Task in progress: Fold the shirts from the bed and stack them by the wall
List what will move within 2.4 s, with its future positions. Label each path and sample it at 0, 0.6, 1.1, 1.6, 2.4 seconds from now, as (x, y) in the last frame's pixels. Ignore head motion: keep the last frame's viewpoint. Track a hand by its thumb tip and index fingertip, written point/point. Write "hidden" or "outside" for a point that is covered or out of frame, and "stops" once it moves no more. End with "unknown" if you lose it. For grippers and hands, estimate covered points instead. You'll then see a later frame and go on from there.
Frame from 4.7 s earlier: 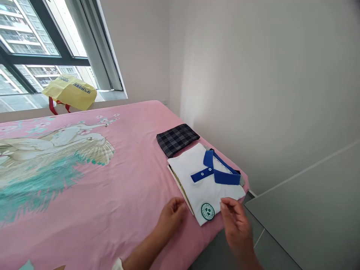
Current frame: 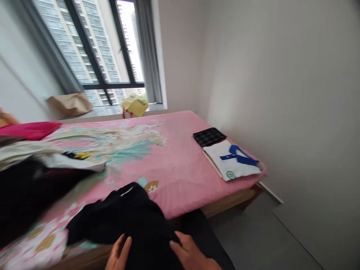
black T-shirt with red heart print: (128, 224) (146, 237) (164, 247) (168, 235) (161, 200)
right hand: (173, 243)/(170, 233) (183, 244)/(180, 238) (208, 221)/(208, 216) (220, 164)/(216, 163) (176, 251)/(178, 255)

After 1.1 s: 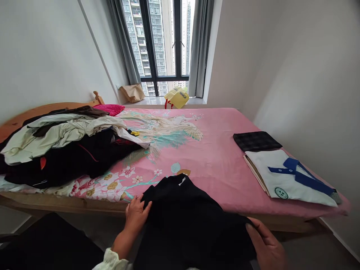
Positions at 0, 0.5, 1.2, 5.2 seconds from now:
black T-shirt with red heart print: (191, 225) (200, 216) (193, 185) hidden
left hand: (152, 201)/(149, 195) (106, 162)/(116, 161) (172, 209)/(168, 209) unknown
right hand: (249, 225)/(246, 220) (281, 171)/(273, 169) (203, 234)/(203, 239) unknown

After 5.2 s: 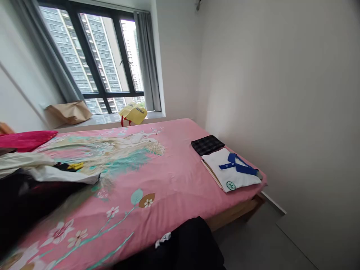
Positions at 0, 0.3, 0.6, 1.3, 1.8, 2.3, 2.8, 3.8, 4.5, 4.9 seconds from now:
black T-shirt with red heart print: hidden hidden (160, 255) outside outside outside outside outside outside outside

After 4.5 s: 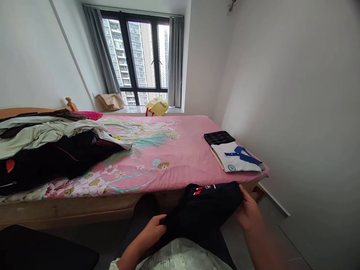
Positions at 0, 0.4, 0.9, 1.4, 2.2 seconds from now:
black T-shirt with red heart print: (205, 208) (190, 208) (178, 202) (193, 208) (217, 197)
left hand: (166, 231)/(172, 227) (132, 215)/(129, 211) (173, 205)/(181, 198) (171, 213)/(173, 194) (163, 195)/(165, 193)
right hand: (235, 187)/(232, 183) (239, 182)/(236, 185) (179, 217)/(179, 210) (216, 190)/(214, 187) (281, 176)/(279, 171)

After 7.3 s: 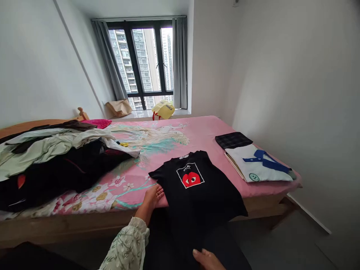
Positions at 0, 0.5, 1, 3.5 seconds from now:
black T-shirt with red heart print: (197, 192) (184, 192) (168, 192) (187, 174)
left hand: (161, 184)/(161, 184) (150, 171)/(148, 172) (144, 170)/(142, 174) (132, 149)/(130, 151)

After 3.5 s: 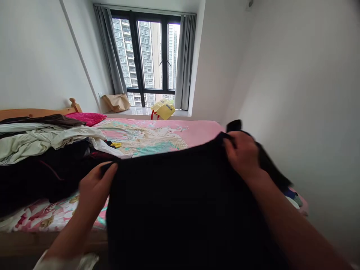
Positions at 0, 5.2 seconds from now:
black T-shirt with red heart print: (186, 206) (160, 188)
right hand: (228, 141)/(227, 135) (146, 150)/(147, 148)

